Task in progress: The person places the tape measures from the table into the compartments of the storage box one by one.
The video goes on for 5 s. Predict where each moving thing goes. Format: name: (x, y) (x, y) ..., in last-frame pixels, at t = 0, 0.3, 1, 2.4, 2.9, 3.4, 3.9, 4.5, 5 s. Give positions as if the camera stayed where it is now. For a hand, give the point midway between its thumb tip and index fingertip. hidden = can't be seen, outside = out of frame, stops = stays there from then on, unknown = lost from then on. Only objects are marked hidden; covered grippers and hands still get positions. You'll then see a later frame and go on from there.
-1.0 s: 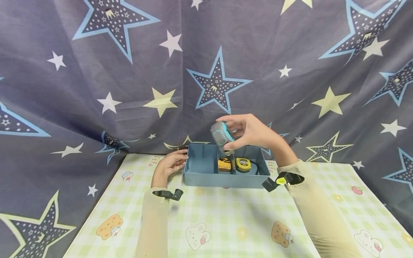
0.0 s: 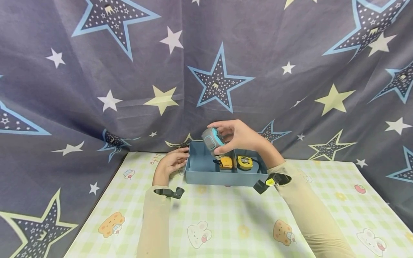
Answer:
gray and turquoise tape measure: (212, 140) (211, 141) (211, 144) (208, 150) (206, 153) (205, 154) stops
right hand: (207, 139) (206, 141) (204, 144) (200, 150) (199, 154) (199, 155) (199, 156) stops

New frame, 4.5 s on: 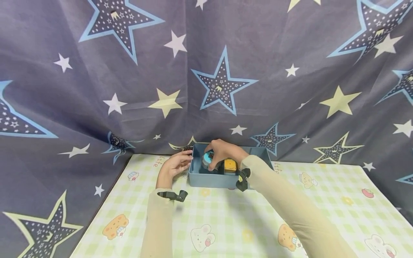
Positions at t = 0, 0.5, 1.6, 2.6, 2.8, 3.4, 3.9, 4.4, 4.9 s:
gray and turquoise tape measure: (208, 159) (209, 159) (208, 157) (204, 155) (204, 155) (203, 160) stops

